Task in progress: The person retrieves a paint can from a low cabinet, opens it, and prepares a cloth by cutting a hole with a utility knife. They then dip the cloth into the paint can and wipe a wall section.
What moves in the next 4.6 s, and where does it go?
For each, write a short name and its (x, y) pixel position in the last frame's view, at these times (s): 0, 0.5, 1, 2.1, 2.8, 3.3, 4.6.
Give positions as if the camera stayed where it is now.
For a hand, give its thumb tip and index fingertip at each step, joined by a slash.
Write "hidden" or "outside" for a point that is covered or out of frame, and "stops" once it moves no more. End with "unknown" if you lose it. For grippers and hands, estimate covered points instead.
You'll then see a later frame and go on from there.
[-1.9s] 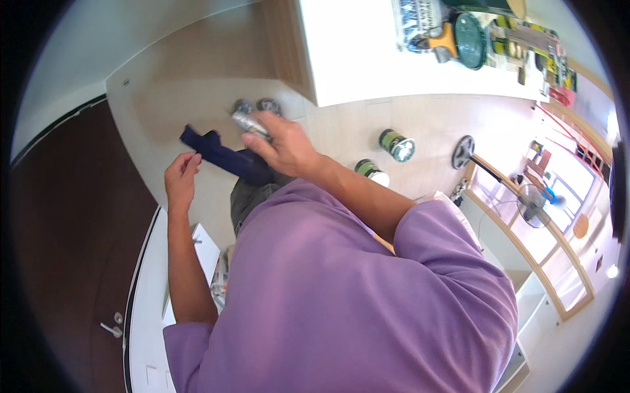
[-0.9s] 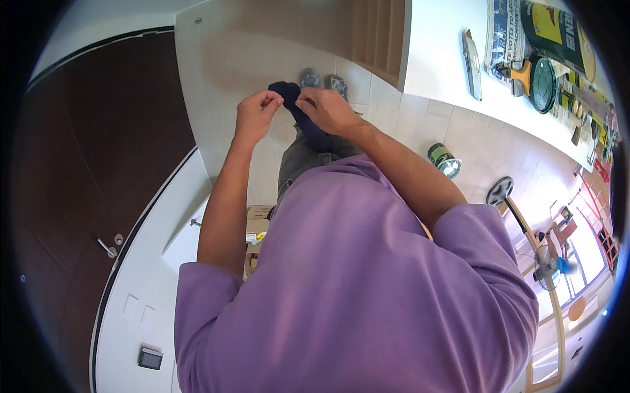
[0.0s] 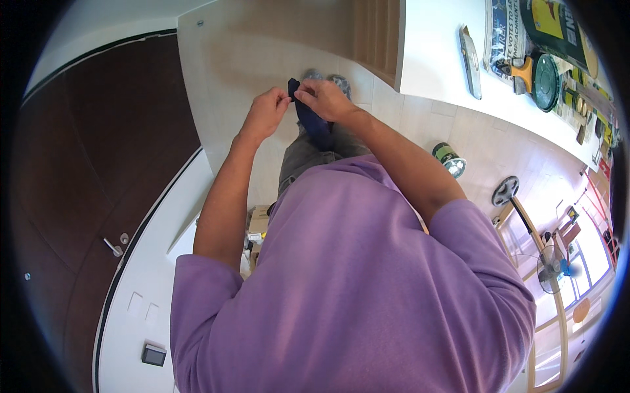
large navy cloth: (311, 122) (305, 121) (310, 120) (306, 122) (288, 105) (303, 120) (301, 106)
left hand: (288, 99)/(284, 98) (271, 90)/(278, 93) (291, 99)/(294, 96) (288, 94)/(285, 93) (253, 84)/(251, 84) (266, 83)/(267, 85) (271, 76)/(270, 79)
right hand: (299, 96)/(303, 95) (297, 107)/(299, 110) (304, 100)/(306, 104) (294, 102)/(302, 101) (265, 140)/(273, 140) (274, 95)/(283, 92) (290, 77)/(292, 80)

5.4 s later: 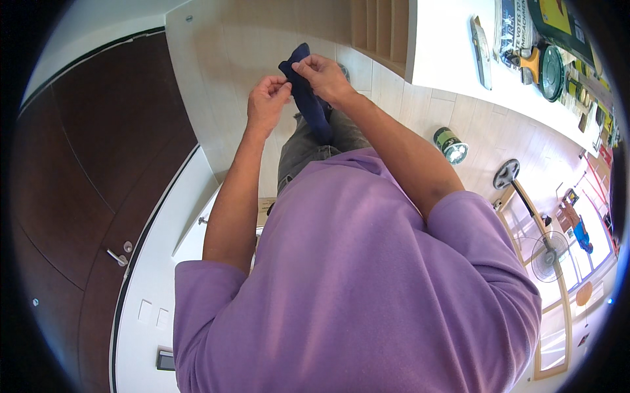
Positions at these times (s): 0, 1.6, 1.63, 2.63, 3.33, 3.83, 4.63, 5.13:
large navy cloth: (308, 100) (273, 82) (271, 84) (263, 106) (259, 94) (244, 103) (278, 106) (309, 70)
left hand: (287, 83)/(288, 83) (244, 70)/(242, 73) (242, 70)/(240, 72) (236, 90)/(224, 93) (207, 70)/(207, 67) (172, 87)/(182, 76) (237, 110)/(233, 93) (286, 71)/(279, 68)
right hand: (294, 66)/(300, 72) (278, 109)/(283, 110) (279, 108)/(284, 109) (272, 104)/(277, 98) (298, 139)/(304, 135) (281, 103)/(292, 101) (285, 88)/(281, 94) (287, 93)/(294, 96)

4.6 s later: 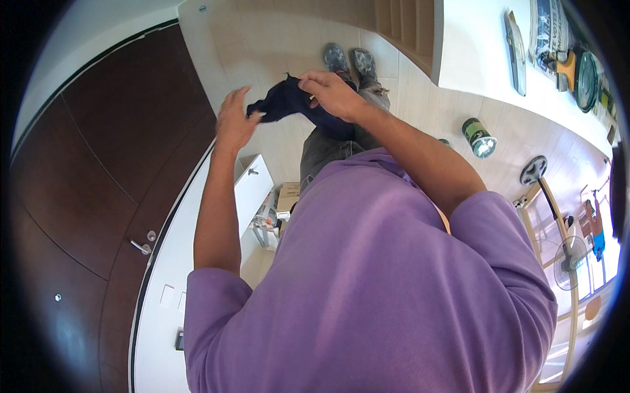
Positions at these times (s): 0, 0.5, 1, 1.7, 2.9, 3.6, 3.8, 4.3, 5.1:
large navy cloth: (295, 102) (328, 62) (326, 87) (316, 122) (336, 117) (323, 107) (305, 104) (242, 80) (211, 83)
left hand: (254, 106)/(249, 89) (303, 65)/(296, 61) (305, 72)/(304, 65) (262, 89)/(266, 92) (316, 106)/(313, 84) (311, 115)/(306, 108) (299, 106)/(301, 112) (208, 93)/(207, 87) (113, 211)/(127, 208)
right hand: (302, 84)/(299, 89) (304, 89)/(313, 91) (334, 110)/(343, 115) (347, 170)/(342, 160) (319, 99)/(318, 100) (331, 107)/(328, 103) (320, 110)/(315, 105) (232, 66)/(258, 58) unknown

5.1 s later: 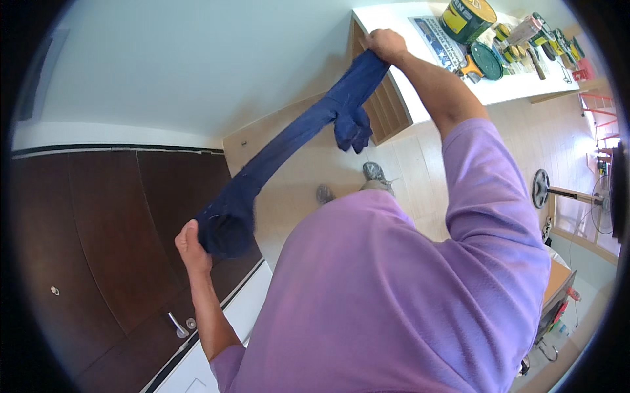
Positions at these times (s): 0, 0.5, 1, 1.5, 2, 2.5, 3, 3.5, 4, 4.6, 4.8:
large navy cloth: (305, 130) (251, 169) (262, 170) (303, 139) (294, 176) (328, 121) (284, 100) (287, 153) (301, 120) (381, 134) (374, 138)
small navy cloth scrap: hidden hidden hidden hidden hidden hidden hidden hidden hidden (150, 187) (181, 187)
left hand: (195, 217)/(207, 223) (190, 165)/(198, 175) (216, 153)/(222, 143) (264, 132)/(257, 144) (237, 129)/(239, 168) (161, 115)/(170, 139) (166, 73)/(187, 74) (280, 128)/(281, 129) (241, 104)/(248, 120) (139, 162)/(148, 174) (218, 163)/(212, 155)
right hand: (362, 36)/(370, 45) (267, 126)/(271, 112) (236, 136)/(242, 146) (289, 120)/(306, 124) (275, 153)/(297, 160) (387, 70)/(404, 83) (307, 110)/(307, 98) (285, 122)/(292, 121) (283, 98)/(287, 107) (435, 55)/(429, 73) (357, 47)/(346, 67)

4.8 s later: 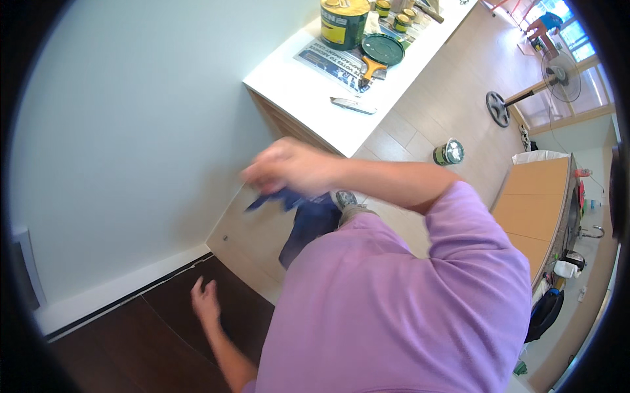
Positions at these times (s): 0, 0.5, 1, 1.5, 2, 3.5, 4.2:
large navy cloth: (310, 218) (264, 112) (309, 76) (309, 76) (309, 76) hidden hidden
small navy cloth scrap: (195, 322) (315, 259) (439, 170) (505, 207) (530, 227) (560, 214) hidden
left hand: (210, 285)/(202, 280) (243, 90)/(249, 88) (440, 144)/(443, 137) (506, 198)/(505, 210) (532, 209)/(523, 216) (573, 217)/(572, 216) (567, 224)/(562, 224)
right hand: (245, 166)/(249, 185) (291, 64)/(289, 58) (459, 182)/(445, 171) (509, 206)/(507, 203) (533, 224)/(528, 225) (563, 217)/(562, 215) (565, 224)/(563, 217)

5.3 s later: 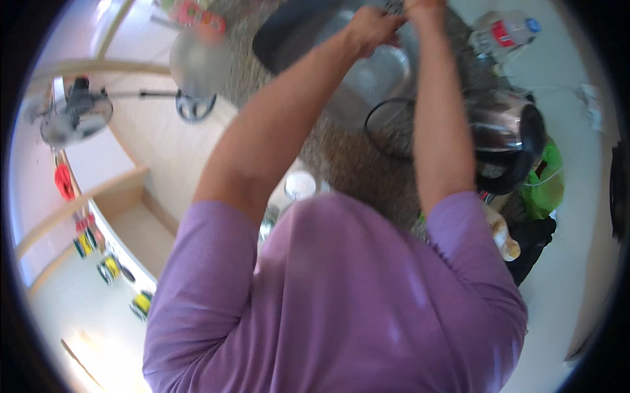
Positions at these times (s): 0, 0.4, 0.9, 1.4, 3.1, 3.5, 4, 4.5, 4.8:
small navy cloth scrap: hidden hidden hidden outside (324, 190) (322, 189) (332, 180) (312, 193) (325, 200)
white round paint can lid: (300, 185) (300, 185) (300, 185) hidden (336, 193) (336, 193) (350, 192) (337, 204) (337, 219)
left hand: (405, 9)/(406, 25) (348, 6)/(363, 34) (376, 45)/(376, 53) (323, 63)/(313, 46) (305, 201)/(302, 203) (305, 205)/(306, 207) (318, 211)/(314, 211) (297, 232)/(300, 227) (309, 243)/(312, 237)
right hand: outside outside (346, 7)/(340, 6) outside (323, 192)/(322, 181) (320, 192)/(320, 181) (322, 178)/(330, 180) (308, 202)/(312, 195) (316, 196)/(320, 197)

